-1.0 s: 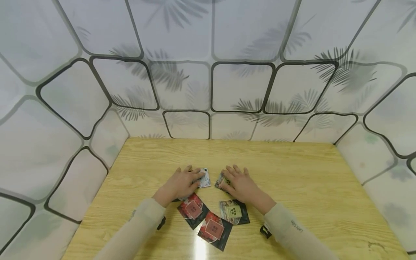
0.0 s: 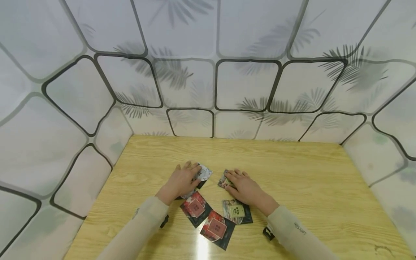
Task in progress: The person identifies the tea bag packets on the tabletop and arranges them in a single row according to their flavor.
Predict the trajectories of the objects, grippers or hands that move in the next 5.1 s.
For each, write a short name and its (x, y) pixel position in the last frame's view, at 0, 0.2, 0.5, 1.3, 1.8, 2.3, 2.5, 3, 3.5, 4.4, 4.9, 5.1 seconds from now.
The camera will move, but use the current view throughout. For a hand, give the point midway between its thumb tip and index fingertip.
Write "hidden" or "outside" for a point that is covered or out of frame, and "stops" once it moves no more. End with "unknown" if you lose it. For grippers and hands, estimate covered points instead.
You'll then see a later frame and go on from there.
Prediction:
white and black tea packet: (200, 176) (199, 173) (199, 171) (197, 160) (191, 154) (184, 152) stops
white and black tea packet: (183, 191) (183, 191) (183, 191) (183, 191) (183, 191) (183, 191) (183, 191) (183, 191) (184, 189) (189, 186) (194, 180) (194, 178)
left hand: (201, 173) (201, 171) (201, 167) (199, 157) (193, 151) (186, 149) unknown
right hand: (225, 180) (225, 180) (225, 180) (225, 180) (225, 180) (225, 180) (225, 180) (208, 182) (185, 191) (191, 194) (196, 183) (195, 181)

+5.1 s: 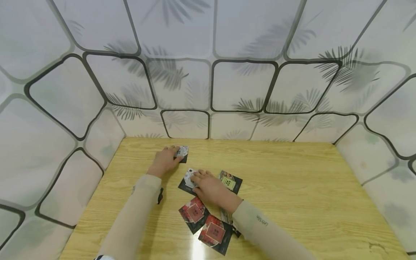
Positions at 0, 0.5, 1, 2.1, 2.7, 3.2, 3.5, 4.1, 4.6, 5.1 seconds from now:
white and black tea packet: (190, 181) (193, 180) (197, 175) (198, 165) (199, 160) (200, 156) stops
right hand: (191, 183) (191, 183) (195, 177) (196, 166) (196, 161) (196, 157) (197, 157) (196, 157) (203, 160) (217, 172)

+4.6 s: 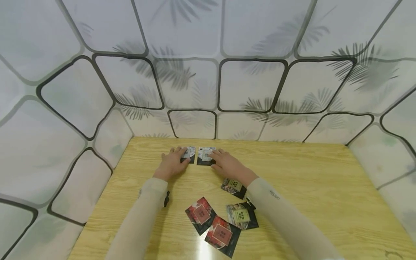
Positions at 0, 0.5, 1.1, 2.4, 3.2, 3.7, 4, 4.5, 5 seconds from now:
green and black tea packet: (235, 186) (235, 186) (235, 186) (235, 185) (234, 180) (233, 175) (233, 172) (233, 168) (232, 165)
right hand: (210, 160) (224, 173) (233, 183) (230, 185) (229, 177) (229, 172) (229, 169) (228, 166) (228, 163)

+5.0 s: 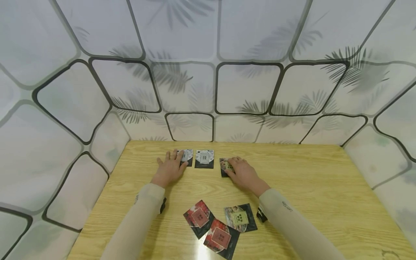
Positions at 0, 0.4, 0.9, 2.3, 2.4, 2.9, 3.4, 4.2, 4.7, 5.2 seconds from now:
right hand: (226, 165) (226, 162) (225, 159) (225, 157) (224, 158) (224, 180) (231, 207) (234, 213) (240, 208) (238, 207)

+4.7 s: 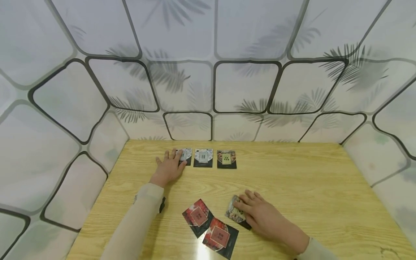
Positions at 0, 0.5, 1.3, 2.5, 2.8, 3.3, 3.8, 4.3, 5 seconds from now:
green and black tea packet: (242, 212) (242, 211) (247, 201) (251, 182) (251, 180) (251, 176) (250, 172) (249, 167) (249, 164)
right hand: (238, 207) (237, 206) (241, 197) (247, 180) (247, 177) (247, 173) (245, 169) (245, 166) (244, 162)

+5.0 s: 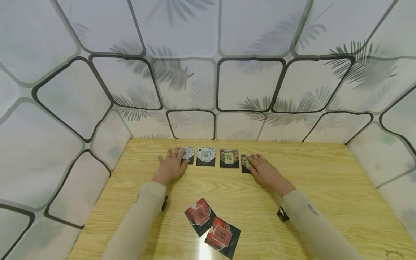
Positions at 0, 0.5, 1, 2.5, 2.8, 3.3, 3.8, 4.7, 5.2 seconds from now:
right hand: (247, 162) (247, 160) (247, 158) (246, 158) (244, 159) (233, 173) (214, 193) (198, 220) (199, 218)

